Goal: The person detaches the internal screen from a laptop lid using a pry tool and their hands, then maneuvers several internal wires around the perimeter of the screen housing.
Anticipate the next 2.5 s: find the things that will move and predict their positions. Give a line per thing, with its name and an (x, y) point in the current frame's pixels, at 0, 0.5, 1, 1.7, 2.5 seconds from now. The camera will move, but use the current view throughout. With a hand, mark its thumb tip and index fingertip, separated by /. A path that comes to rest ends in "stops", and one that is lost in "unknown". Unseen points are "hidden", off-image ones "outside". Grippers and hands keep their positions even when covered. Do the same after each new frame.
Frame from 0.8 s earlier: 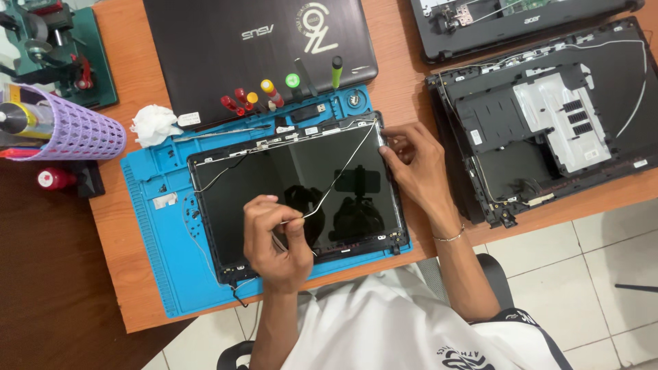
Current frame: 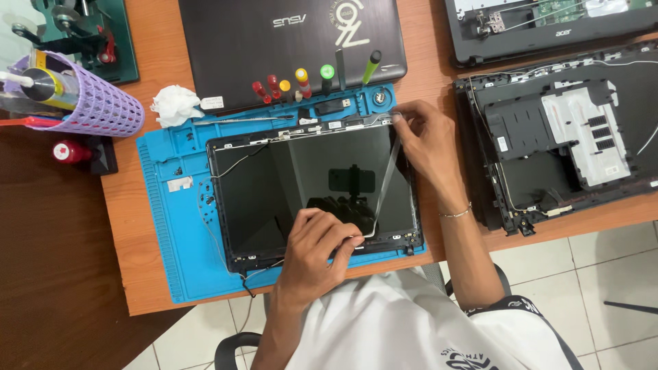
thin white antenna wire: (388, 177) (393, 182) (398, 188) (388, 185) (377, 182)
right hand: (396, 116)/(398, 112) (395, 116)/(387, 109) (379, 128)/(382, 125) (375, 121)/(376, 118) (365, 122)/(366, 121)

